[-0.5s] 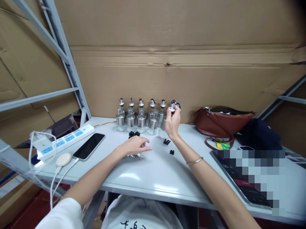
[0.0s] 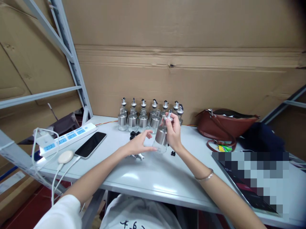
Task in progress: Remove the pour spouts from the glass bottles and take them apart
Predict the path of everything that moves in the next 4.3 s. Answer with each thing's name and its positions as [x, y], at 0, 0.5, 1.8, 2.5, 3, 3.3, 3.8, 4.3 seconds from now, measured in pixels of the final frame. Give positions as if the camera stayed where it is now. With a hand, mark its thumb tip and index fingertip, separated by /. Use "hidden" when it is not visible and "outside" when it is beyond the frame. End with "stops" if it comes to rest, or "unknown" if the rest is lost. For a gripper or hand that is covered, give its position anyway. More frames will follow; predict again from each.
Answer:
glass bottle with steel sleeve: [162, 136] [158, 155] [161, 162] [159, 160] [160, 160] [170, 145] [166, 124] [165, 125]
silver pour spout: [168, 118] [161, 137] [160, 141] [166, 130] [176, 151] [199, 128] [174, 111] [172, 115]
black spout lever: hidden [164, 132] [160, 132] [166, 123] [177, 144] [207, 118] hidden hidden
black ribbed stopper: hidden hidden hidden [167, 135] [183, 136] [195, 136] [174, 114] [173, 120]
left hand: [157, 150]/[154, 135] [164, 168]/[165, 152] [160, 178]/[158, 167] [159, 178]/[166, 166] [162, 177]/[167, 163] [166, 171]/[169, 155] [166, 171]/[169, 166] [167, 170]/[168, 165]
right hand: [167, 119]/[165, 115] [163, 142]/[158, 136] [166, 141]/[156, 142] [174, 125]/[161, 133] [163, 152]/[168, 146] [177, 130]/[191, 125] [169, 113]/[171, 110] [169, 119]/[170, 114]

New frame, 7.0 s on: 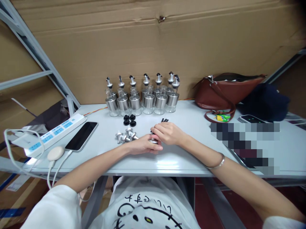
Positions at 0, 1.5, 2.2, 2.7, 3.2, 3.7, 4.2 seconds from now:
black spout lever: hidden [166, 107] [170, 121] [169, 122] [164, 122] stops
left hand: [166, 150]/[157, 146] [170, 157]/[162, 151] [169, 157]/[162, 150] [169, 157]/[163, 151] [169, 157]/[163, 151] [169, 156]/[162, 150] [168, 155]/[162, 148]
right hand: [153, 137]/[154, 134] [169, 108]/[169, 109] [176, 119]/[172, 122] [174, 122]/[169, 123] [167, 121]/[162, 121] [165, 120]/[162, 121] [155, 134]/[156, 137]

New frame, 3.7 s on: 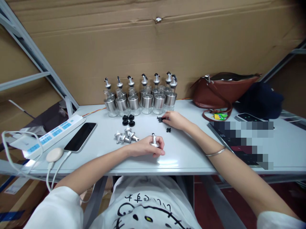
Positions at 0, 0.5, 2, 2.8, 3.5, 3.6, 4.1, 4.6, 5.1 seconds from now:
silver pour spout: [154, 141] [155, 142] [155, 135] stops
small black spout cap: [153, 134] hidden hidden [167, 121] [168, 128] [167, 129] [167, 130] [167, 129] hidden
left hand: [167, 155]/[161, 149] [166, 154]/[160, 147] [166, 144]/[158, 144] [167, 146]/[161, 144] [167, 146]/[161, 144] [167, 146]/[161, 144] [166, 146]/[161, 144] [167, 146]/[161, 143] [161, 147]/[157, 137]
right hand: [163, 120]/[161, 121] [153, 133]/[155, 137] [152, 125]/[163, 129] [166, 122]/[169, 122] [172, 129]/[168, 130] [173, 130]/[168, 131] [170, 136]/[164, 133] [167, 134]/[165, 132] [155, 123]/[162, 125]

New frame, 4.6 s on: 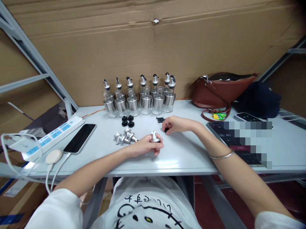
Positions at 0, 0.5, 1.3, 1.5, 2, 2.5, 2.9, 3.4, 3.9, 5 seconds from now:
silver pour spout: [154, 138] [153, 137] [156, 133] [156, 138] [158, 177] [164, 131] [143, 124] [140, 128] [136, 134] [140, 132]
black ribbed stopper: hidden hidden hidden hidden [152, 176] [134, 131] [116, 120] [120, 121] [121, 121] hidden
glass bottle with steel sleeve: [169, 101] [169, 101] [169, 101] [169, 101] [169, 101] [169, 101] [169, 101] [169, 101] [169, 101] [174, 95]
silver pour spout: [172, 83] [172, 83] [172, 83] [172, 83] [172, 83] [172, 83] [172, 83] [172, 83] [172, 83] [188, 77]
left hand: [166, 147]/[160, 144] [160, 148]/[157, 137] [160, 140]/[155, 142] [161, 145]/[159, 147] [159, 199]/[141, 180] [127, 136]/[130, 138] [111, 121]/[113, 118] [116, 121]/[119, 119] [119, 120]/[122, 120] [129, 129]/[133, 123]
right hand: [166, 135]/[164, 133] [154, 123]/[161, 125] [151, 125]/[162, 135] [152, 131]/[162, 140] [153, 198]/[173, 178] [161, 118]/[167, 136] [143, 125]/[146, 123] [142, 130]/[148, 128] [141, 139]/[142, 138] [182, 79]/[188, 76]

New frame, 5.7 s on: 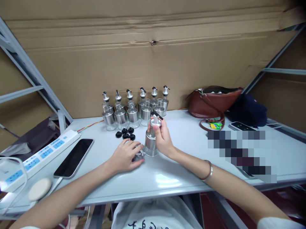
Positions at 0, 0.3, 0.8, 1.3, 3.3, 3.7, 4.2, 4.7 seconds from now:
glass bottle with steel sleeve: [151, 142] [152, 144] [151, 144] [151, 143] [153, 147] [153, 147] [154, 145] [157, 163]
silver pour spout: [156, 121] [156, 121] [154, 120] [154, 120] [156, 123] [156, 123] [158, 126] [152, 129]
white oval earbud case: [40, 189] [40, 189] [40, 189] [40, 189] [42, 175] [54, 165] [51, 165] [51, 165]
left hand: [142, 159]/[143, 149] [141, 155]/[142, 149] [141, 155]/[142, 148] [141, 154]/[142, 148] [37, 186]/[41, 185] [56, 163]/[58, 162] [163, 154]/[155, 135] [158, 176]/[167, 163]
right hand: [154, 124]/[150, 121] [156, 124]/[151, 122] [158, 122]/[151, 122] [156, 121]/[149, 121] [157, 124]/[151, 123] [158, 125]/[150, 123] [159, 128]/[151, 125] [158, 127]/[148, 131]

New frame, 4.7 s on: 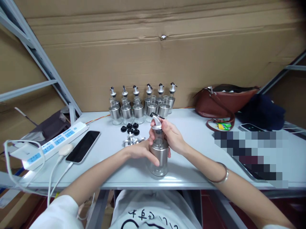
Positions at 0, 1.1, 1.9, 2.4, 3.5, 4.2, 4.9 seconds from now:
glass bottle with steel sleeve: [159, 156] [160, 156] [159, 151] [183, 120] [176, 111] stops
silver pour spout: [157, 123] [155, 129] [173, 133] [202, 80] [169, 119] [156, 138] [159, 144]
left hand: [160, 168]/[170, 157] [163, 171]/[170, 157] [166, 168]/[169, 149] [168, 155]/[169, 147] [168, 156]/[166, 143] [165, 146]/[158, 145] [167, 153]/[159, 156]
right hand: [163, 121]/[153, 126] [159, 126]/[149, 131] [183, 137]/[168, 136] [207, 76]/[198, 89] [165, 118]/[166, 119] [158, 140]/[158, 141] [158, 147]/[162, 138]

